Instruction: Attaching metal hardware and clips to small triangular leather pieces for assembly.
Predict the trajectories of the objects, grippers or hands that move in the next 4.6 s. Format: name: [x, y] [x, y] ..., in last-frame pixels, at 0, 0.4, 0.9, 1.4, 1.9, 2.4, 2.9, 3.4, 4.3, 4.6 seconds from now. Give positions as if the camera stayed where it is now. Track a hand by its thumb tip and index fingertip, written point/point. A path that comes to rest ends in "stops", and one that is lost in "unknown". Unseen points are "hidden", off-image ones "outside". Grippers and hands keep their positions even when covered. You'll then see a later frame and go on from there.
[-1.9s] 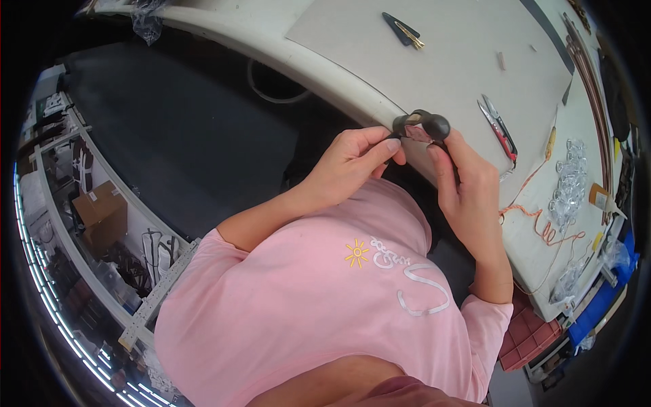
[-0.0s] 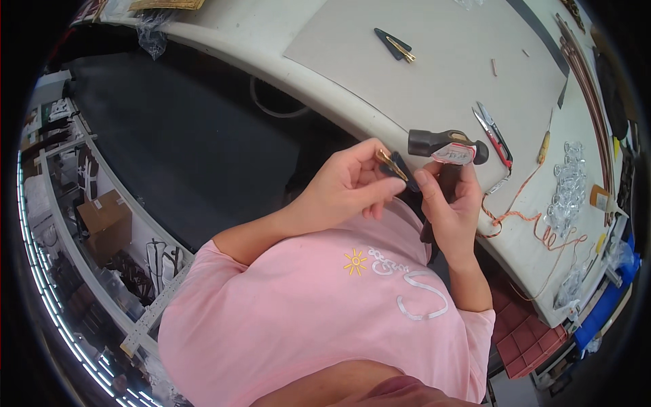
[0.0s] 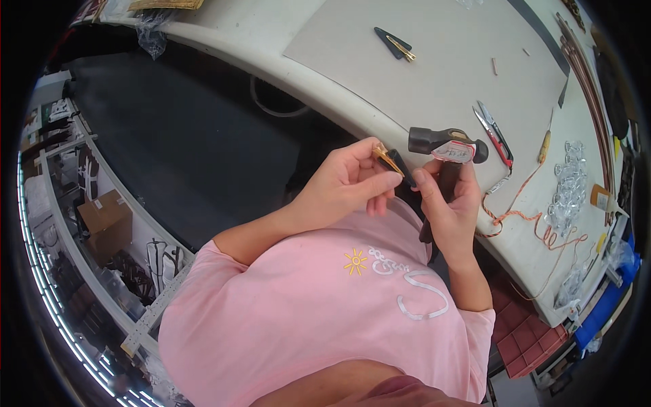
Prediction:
black leather triangle with gold clip: [395, 166] [385, 161] [371, 151] [379, 148] [386, 149] [387, 146] [389, 146] [386, 147] [375, 138] [382, 144]
ball-peen hammer: [448, 147] [420, 147] [441, 148] [419, 148] [417, 122] [427, 110] [440, 104] [420, 113] [378, 133] [381, 133]
left hand: [399, 185]/[401, 176] [394, 177]/[400, 167] [369, 151]/[380, 144] [372, 150]/[374, 135] [377, 145]/[365, 123] [375, 143]/[360, 123] [378, 144]/[361, 124] [374, 143]/[358, 123] [379, 142]/[363, 122] [380, 142]/[364, 124]
right hand: [419, 172]/[428, 159] [404, 176]/[406, 151] [448, 174]/[440, 158] [432, 171]/[426, 158] [429, 149]/[430, 123] [433, 137]/[435, 110] [426, 137]/[428, 107] [428, 145]/[420, 106] [413, 161]/[402, 119] [418, 153]/[403, 118]

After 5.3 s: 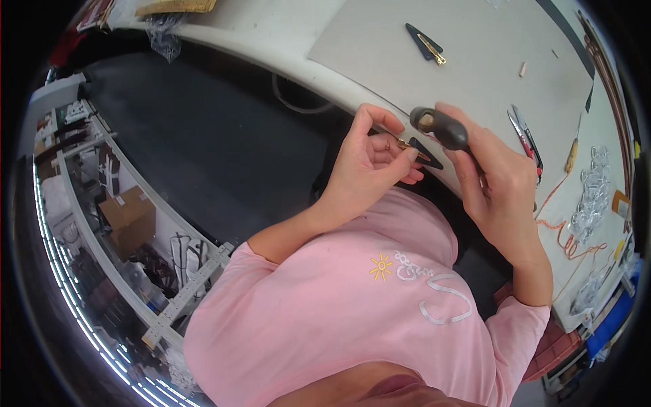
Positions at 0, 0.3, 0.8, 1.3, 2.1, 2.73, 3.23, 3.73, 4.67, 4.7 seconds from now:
black leather triangle with gold clip: [421, 153] [423, 153] [416, 152] [463, 157] [482, 157] [477, 155] [484, 150] [478, 145] stops
ball-peen hammer: [438, 127] [435, 123] [488, 138] [533, 182] [571, 232] stops
left hand: [415, 151]/[399, 129] [414, 150]/[397, 126] [405, 149]/[397, 113] [451, 162]/[458, 141] [468, 147]/[475, 149] [468, 146]/[469, 148] [470, 142]/[477, 138] [468, 138]/[471, 136] [472, 132]/[472, 132] [472, 131]/[471, 132]
right hand: [450, 151]/[446, 119] [457, 155]/[447, 118] [502, 160]/[503, 139] [574, 224]/[577, 209] [486, 161]/[488, 166] [478, 156]/[480, 162] [488, 152]/[487, 155] [480, 147]/[482, 151] [484, 142]/[484, 147] [483, 142]/[484, 147]

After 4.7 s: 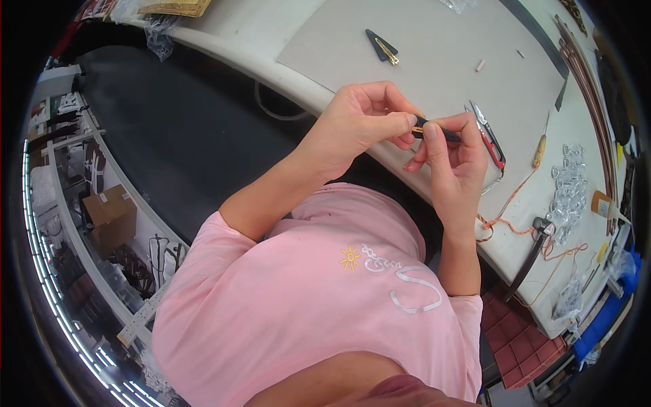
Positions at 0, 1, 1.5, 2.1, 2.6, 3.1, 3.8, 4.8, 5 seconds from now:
black leather triangle with gold clip: [423, 128] [428, 128] [427, 125] [422, 139] [414, 130] [403, 122] [391, 124] [377, 165] [377, 165]
red and black thread snips: [487, 135] [487, 135] [487, 135] [487, 135] [487, 135] [487, 135] [487, 135] [483, 128] [501, 128]
left hand: [414, 118]/[414, 120] [416, 118]/[417, 119] [421, 112]/[419, 118] [413, 130]/[410, 133] [409, 132]/[411, 137] [393, 126]/[395, 95] [382, 134]/[390, 104] [376, 163]/[382, 168] [378, 162]/[382, 169]
right hand: [427, 128]/[430, 135] [436, 127]/[435, 133] [436, 121]/[435, 130] [426, 129]/[425, 135] [433, 124]/[427, 135] [413, 146]/[407, 133] [400, 143]/[402, 143] [481, 133]/[483, 113] [502, 135]/[504, 124]

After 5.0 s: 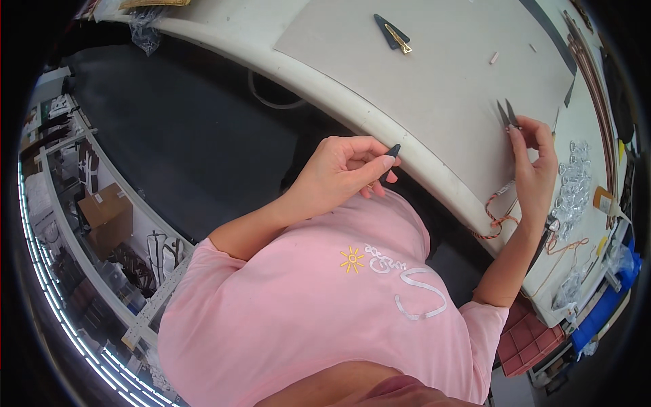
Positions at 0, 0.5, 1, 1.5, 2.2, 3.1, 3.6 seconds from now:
red and black thread snips: [514, 124] [434, 159] [459, 141] stops
awl with yellow wooden handle: [550, 148] [550, 148] [551, 137] [575, 176] [470, 206] [454, 195] [445, 200]
left hand: [391, 158]/[394, 165] [396, 159]/[403, 166] [388, 155]/[398, 161] [390, 155]/[396, 162] [384, 161]/[400, 139] [374, 156]/[395, 150] [377, 153]/[388, 153]
right hand: [515, 132]/[518, 120] [428, 160]/[431, 147] [551, 141]/[558, 135] [579, 171]/[576, 157] [458, 167]/[440, 155] [417, 155]/[423, 153] [413, 163]/[413, 143]

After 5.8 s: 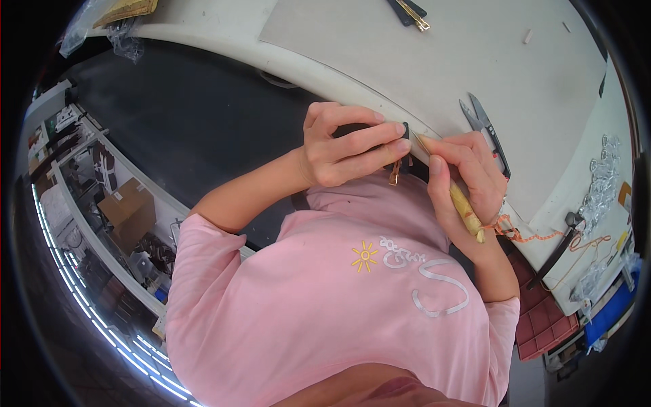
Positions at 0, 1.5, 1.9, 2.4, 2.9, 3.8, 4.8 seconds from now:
black leather triangle with gold clip: [402, 154] [406, 154] [405, 154] [403, 153] [405, 151] [433, 155] [436, 155]
awl with yellow wooden handle: [463, 207] [445, 210] [444, 211] [450, 212] [448, 210] [473, 213] [472, 216]
left hand: [389, 150]/[403, 148] [394, 163]/[406, 145] [393, 158]/[405, 146] [393, 156]/[405, 143] [390, 153]/[407, 143] [417, 162]/[435, 146] [421, 165]/[434, 144]
right hand: [433, 158]/[429, 142] [426, 159]/[423, 141] [426, 159]/[421, 142] [429, 156]/[419, 141] [431, 154]/[430, 138] [456, 165]/[462, 147] [458, 168]/[459, 151]

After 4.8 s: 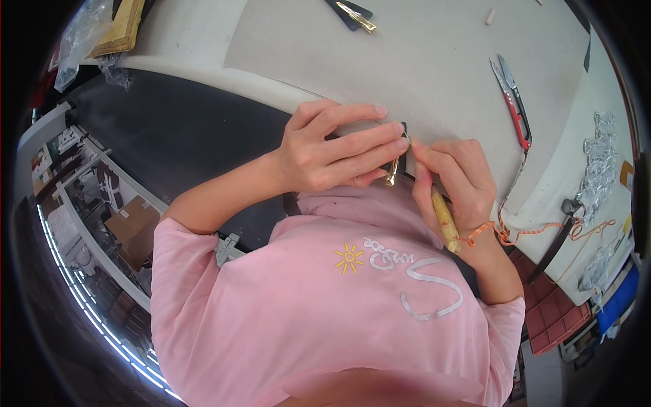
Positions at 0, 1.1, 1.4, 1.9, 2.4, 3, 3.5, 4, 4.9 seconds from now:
awl with yellow wooden handle: [444, 214] [473, 192] [469, 193] [474, 187] [507, 155] [499, 155] [492, 167] [499, 158] [501, 155]
left hand: [386, 166]/[398, 143] [380, 159]/[395, 148] [376, 158]/[393, 149] [374, 154]/[391, 148] [379, 156]/[398, 150] [383, 155]/[402, 151] [381, 155]/[400, 147] [387, 153]/[402, 151] [389, 149]/[398, 152]
right hand: [427, 166]/[420, 148] [434, 151]/[427, 135] [432, 155]/[427, 140] [438, 151]/[431, 142] [451, 91]/[443, 117] [445, 107]/[445, 135] [430, 124]/[449, 146] [442, 110]/[447, 139] [443, 108]/[447, 136]

